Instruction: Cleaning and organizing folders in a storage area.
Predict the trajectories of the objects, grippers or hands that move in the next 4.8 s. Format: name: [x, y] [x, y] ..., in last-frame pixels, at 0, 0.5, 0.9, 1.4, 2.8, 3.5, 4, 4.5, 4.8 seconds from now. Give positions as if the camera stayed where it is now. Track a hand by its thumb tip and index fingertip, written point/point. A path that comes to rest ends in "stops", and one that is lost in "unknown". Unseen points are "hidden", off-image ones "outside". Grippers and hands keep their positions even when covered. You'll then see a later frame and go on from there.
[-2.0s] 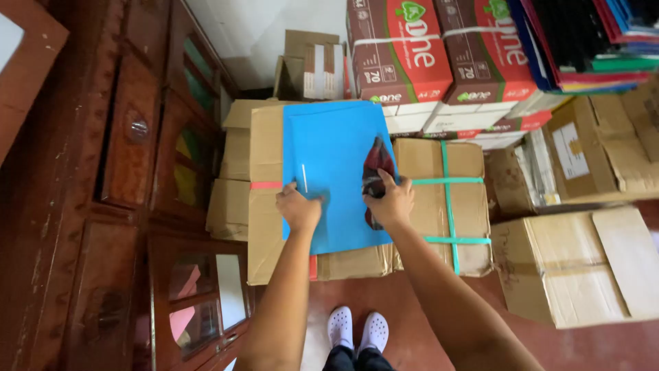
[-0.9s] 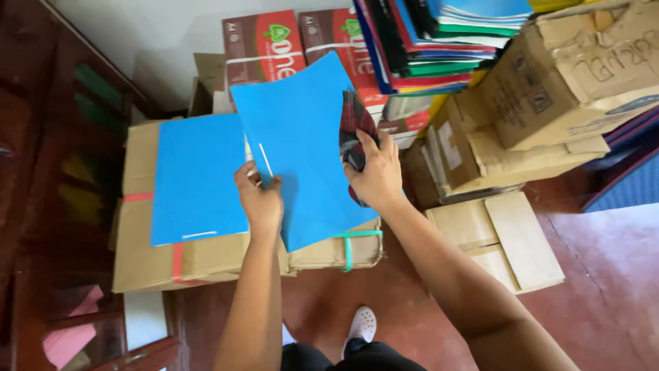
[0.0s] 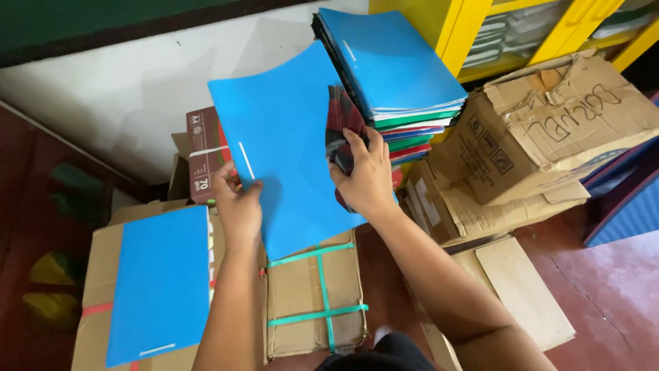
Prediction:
blue folder with side fastener: [289, 150] [343, 83] [369, 81] [385, 64] [407, 80] [407, 80] [407, 80] hidden hidden
dark red plaid cloth: [343, 136] [385, 85] [400, 86] [381, 91] [375, 104] [305, 227] [253, 284] [119, 353] [118, 342]
left hand: [261, 183]/[232, 164] [306, 128]/[278, 103] [339, 106]/[315, 82] [342, 92]/[325, 70] [349, 146]/[324, 118] [295, 250]/[267, 221] [224, 303]/[190, 276] [136, 363]/[109, 334] [153, 354]/[145, 326]
right hand: [329, 172]/[345, 132] [372, 113]/[388, 78] [390, 101]/[404, 82] [388, 111]/[385, 88] [379, 133]/[376, 108] [322, 243]/[302, 212] [272, 299]/[249, 268] [133, 352]/[114, 329] [130, 347]/[116, 326]

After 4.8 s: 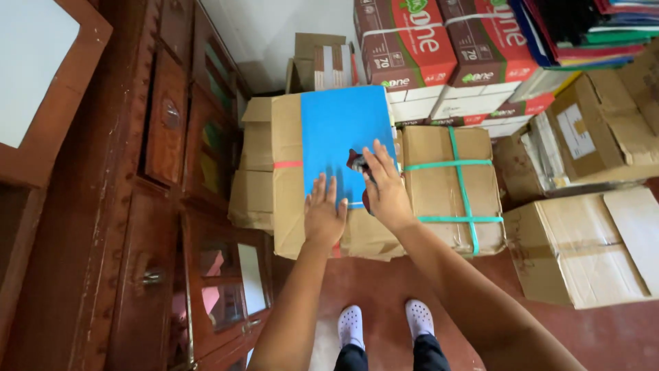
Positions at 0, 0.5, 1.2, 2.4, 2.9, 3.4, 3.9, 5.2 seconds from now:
dark red plaid cloth: [358, 167] [342, 140] [370, 83] [364, 75] [317, 131] [328, 159] [367, 168] [404, 173]
left hand: [345, 204]/[333, 178] [339, 186]/[331, 171] [331, 149]/[319, 134] [328, 148]/[307, 133] [320, 149]/[296, 135] [326, 151]/[316, 136] [341, 168]/[339, 152] [356, 171]/[359, 171]
right hand: [365, 175]/[362, 148] [349, 172]/[341, 153] [363, 115]/[361, 96] [349, 105]/[352, 86] [339, 157]/[328, 143] [325, 199]/[318, 179] [359, 207]/[358, 184] [409, 174]/[412, 164]

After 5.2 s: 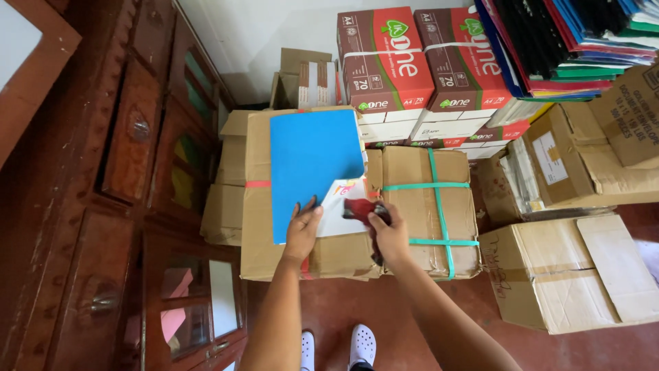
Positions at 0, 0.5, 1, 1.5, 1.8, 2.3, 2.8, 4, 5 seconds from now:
blue folder with tabbed pages: [318, 173] [316, 178] [301, 176] [279, 183] [276, 186] [275, 185] [285, 183] stops
dark red plaid cloth: [368, 214] [338, 243] [294, 223] [322, 199] [321, 199] [319, 200] [299, 197] [269, 173] [364, 177]
left hand: [320, 210]/[325, 209] [336, 236]/[333, 214] [275, 207]/[273, 199] [243, 229]/[233, 233] [244, 234]/[195, 242] [244, 221]/[230, 188] [276, 199]/[279, 194] [272, 190]/[259, 175] [280, 194]/[280, 182]
right hand: [372, 216]/[376, 206] [345, 211]/[347, 206] [281, 213]/[274, 185] [323, 232]/[314, 208] [323, 232]/[314, 206] [321, 233]/[311, 208] [302, 229]/[293, 203] [280, 201]/[271, 179] [348, 198]/[357, 180]

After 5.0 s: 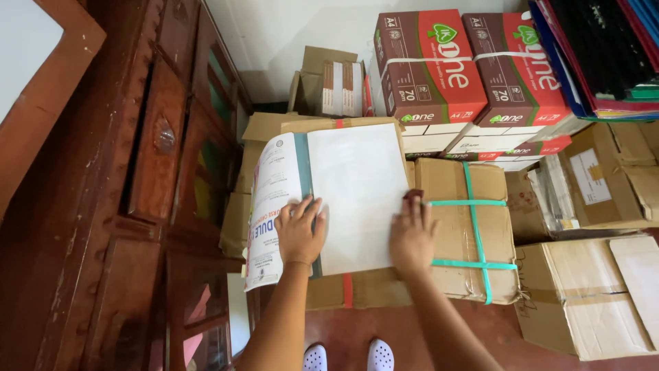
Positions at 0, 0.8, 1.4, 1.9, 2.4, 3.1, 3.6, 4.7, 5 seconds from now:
blue folder with tabbed pages: [324, 201] [324, 201] [324, 201] [324, 201] [328, 203] [318, 217] [363, 200] [384, 191] [384, 191]
dark red plaid cloth: [413, 198] [315, 205] [311, 203] [294, 215] [294, 211] [322, 245] [407, 225] [436, 220] [413, 216]
left hand: [323, 216]/[322, 201] [324, 213]/[309, 194] [324, 212]/[304, 193] [306, 213]/[289, 196] [272, 250]/[249, 243] [285, 266]/[288, 248] [394, 261]/[396, 259] [374, 225]/[356, 202] [373, 224]/[355, 202]
right hand: [395, 221]/[405, 201] [317, 241]/[308, 216] [318, 242]/[308, 219] [306, 241]/[292, 220] [289, 247]/[290, 216] [315, 242]/[309, 221] [415, 209]/[410, 194] [437, 224]/[439, 190] [402, 226]/[432, 188]

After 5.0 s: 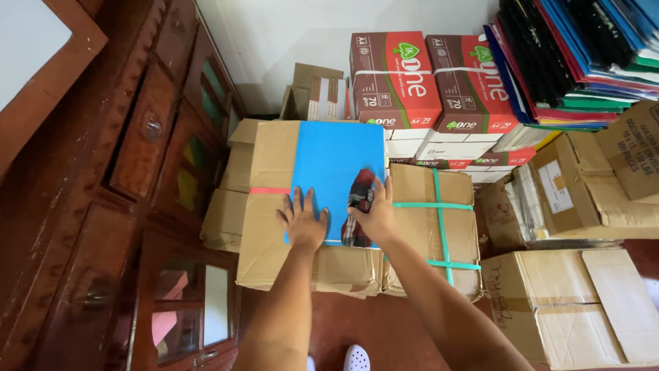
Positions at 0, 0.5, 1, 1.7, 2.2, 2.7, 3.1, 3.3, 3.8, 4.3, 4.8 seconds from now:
blue folder with tabbed pages: [337, 182] [338, 185] [335, 183] [406, 192] [482, 151] [494, 100] [565, 25] outside outside [639, 2] outside
dark red plaid cloth: [359, 204] [365, 205] [370, 199] [454, 209] [539, 168] [551, 110] [622, 32] outside outside outside [651, 12]
left hand: [326, 212]/[311, 191] [328, 214]/[302, 191] [309, 213]/[286, 198] [381, 215]/[360, 192] [465, 177]/[445, 155] [483, 124]/[463, 107] [566, 41]/[546, 22] [606, 17]/outside [636, 15]/outside [645, 22]/outside [657, 36]/[643, 10]
right hand: [349, 212]/[377, 179] [353, 211]/[373, 191] [366, 220]/[380, 193] [445, 227]/[465, 195] [535, 186]/[550, 153] [548, 128]/[564, 97] [621, 45]/[637, 13] outside outside outside outside/[649, 13]

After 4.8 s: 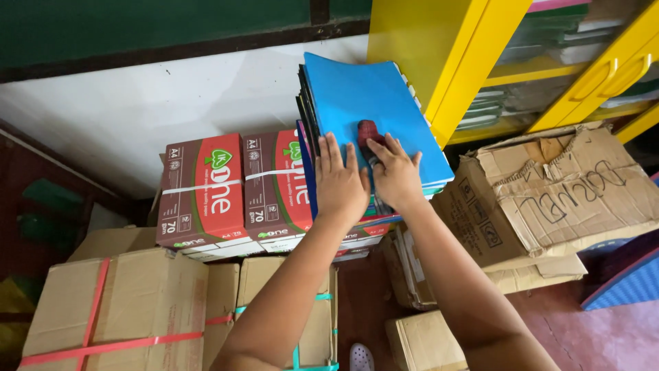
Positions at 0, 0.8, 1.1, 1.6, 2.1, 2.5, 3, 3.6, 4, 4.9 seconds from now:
dark red plaid cloth: [370, 140] [236, 262] [156, 295] [56, 340] [78, 325] [87, 326] [70, 337] stops
left hand: [364, 171]/[349, 145] [200, 265]/[166, 235] [122, 309]/[86, 287] outside outside outside outside outside outside unknown
right hand: [381, 168]/[367, 141] [247, 267]/[215, 230] [181, 307]/[133, 276] [81, 349]/[22, 328] [87, 341]/[59, 323] [87, 349]/[76, 315] outside outside outside outside

